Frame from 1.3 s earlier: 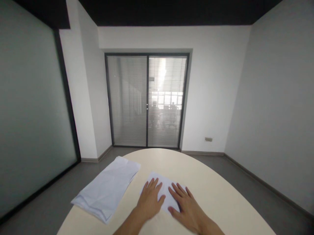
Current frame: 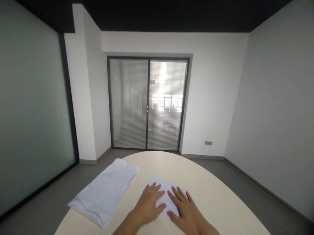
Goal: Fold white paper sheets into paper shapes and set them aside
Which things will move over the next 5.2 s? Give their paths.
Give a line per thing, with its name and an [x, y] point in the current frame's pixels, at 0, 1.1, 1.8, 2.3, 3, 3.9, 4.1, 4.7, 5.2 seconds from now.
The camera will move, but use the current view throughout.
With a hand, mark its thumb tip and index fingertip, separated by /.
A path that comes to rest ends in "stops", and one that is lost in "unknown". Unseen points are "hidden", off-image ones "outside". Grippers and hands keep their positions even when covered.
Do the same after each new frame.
folded white paper sheet: [166, 196] [165, 197] [166, 192] [166, 188] [169, 188] [165, 190] [168, 186] stops
left hand: [164, 205]/[165, 192] [160, 197]/[161, 187] [166, 208]/[167, 196] [164, 198]/[166, 197] [155, 185]/[155, 186] [151, 181]/[152, 180] [155, 187]/[155, 178] [157, 198]/[163, 194] [164, 207]/[167, 201]
right hand: [168, 213]/[168, 191] [170, 222]/[166, 194] [170, 208]/[170, 192] [173, 204]/[169, 195] [186, 188]/[186, 193] [179, 197]/[175, 185] [174, 207]/[171, 186] [182, 202]/[175, 195] [180, 206]/[172, 194]

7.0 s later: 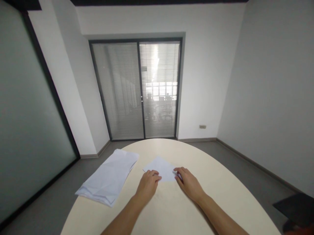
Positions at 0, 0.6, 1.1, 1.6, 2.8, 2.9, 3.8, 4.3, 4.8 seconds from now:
folded white paper sheet: [162, 170] [165, 172] [162, 175] [162, 178] [163, 174] stops
left hand: [156, 180]/[162, 180] [164, 190]/[170, 184] [166, 197]/[171, 184] [169, 199]/[170, 181] [161, 181]/[161, 172] [160, 181]/[160, 170] [162, 185]/[161, 177] [164, 191]/[164, 177] [167, 193]/[165, 177]
right hand: [178, 176]/[174, 173] [173, 180]/[170, 176] [171, 186]/[166, 179] [173, 184]/[166, 180] [173, 183]/[168, 178] [174, 183]/[168, 177] [172, 195]/[164, 190] [170, 188]/[167, 175] unknown

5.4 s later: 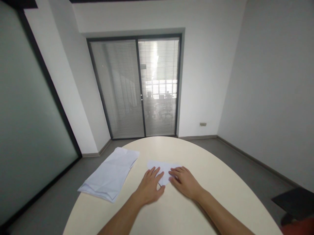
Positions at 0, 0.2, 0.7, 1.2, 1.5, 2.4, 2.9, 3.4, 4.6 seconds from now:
folded white paper sheet: [164, 172] [164, 173] [167, 182] [167, 181] [167, 181] [167, 181] [166, 180] [163, 174] [163, 170]
left hand: [164, 187]/[164, 173] [164, 186]/[166, 175] [161, 181]/[164, 174] [160, 182]/[157, 166] [160, 182]/[159, 167] [162, 180]/[164, 177] [165, 182]/[165, 182] [165, 184]/[163, 171] [159, 179]/[162, 173]
right hand: [171, 178]/[168, 174] [173, 174]/[171, 175] [175, 175]/[171, 172] [175, 176]/[173, 165] [176, 176]/[173, 167] [172, 179]/[168, 177] [171, 181]/[166, 179] [170, 186]/[165, 181] [173, 175]/[170, 176]

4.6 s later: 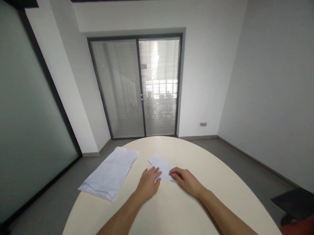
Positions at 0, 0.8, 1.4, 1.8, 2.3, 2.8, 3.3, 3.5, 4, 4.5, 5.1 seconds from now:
folded white paper sheet: [163, 170] [161, 169] [161, 169] [161, 168] [161, 168] [164, 168] [165, 170] [165, 170] [166, 176] [168, 177] [162, 170]
left hand: [159, 179]/[162, 173] [159, 180]/[162, 175] [156, 179]/[161, 177] [157, 179]/[161, 179] [161, 182]/[163, 174] [154, 173]/[157, 171] [153, 167]/[155, 163] [151, 167]/[154, 163] [152, 176]/[159, 173] [164, 184]/[167, 180] [159, 185]/[167, 179]
right hand: [172, 175]/[169, 176] [171, 184]/[167, 178] [171, 182]/[167, 173] [171, 181]/[167, 175] [174, 172]/[171, 174] [176, 169]/[174, 171] [178, 166]/[176, 161] [179, 164]/[178, 160] [178, 171]/[175, 167] [171, 178]/[168, 171] [169, 190]/[164, 177]

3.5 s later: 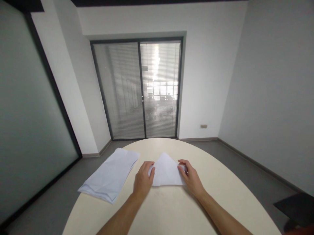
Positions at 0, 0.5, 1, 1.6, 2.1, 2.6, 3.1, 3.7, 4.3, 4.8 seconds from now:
folded white paper sheet: [165, 172] [166, 178] [168, 179] [163, 172] [162, 173] stops
left hand: [152, 168]/[154, 164] [153, 178]/[160, 175] [165, 186]/[167, 182] [160, 187]/[167, 181] [164, 187]/[166, 183] [163, 186]/[166, 184] [163, 185]/[167, 187] [163, 190]/[169, 188] [166, 188]/[168, 186] [167, 189]/[170, 183]
right hand: [180, 166]/[178, 162] [178, 174]/[175, 170] [171, 180]/[169, 173] [170, 193]/[164, 179] [171, 190]/[166, 183] [173, 182]/[167, 180] [173, 180]/[167, 173] [174, 181]/[167, 176] [176, 184]/[177, 189] [173, 181]/[171, 185]

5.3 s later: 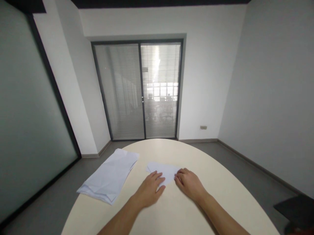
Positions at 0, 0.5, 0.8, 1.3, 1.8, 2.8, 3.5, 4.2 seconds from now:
left hand: [163, 187]/[166, 179] [161, 186]/[164, 178] [161, 187]/[165, 179] [154, 183]/[157, 179] [155, 177]/[156, 179] [154, 177]/[155, 179] [157, 178]/[155, 181] [158, 180]/[157, 172]
right hand: [175, 176]/[176, 181] [171, 186]/[170, 172] [170, 187]/[172, 171] [172, 188]/[173, 171] unknown

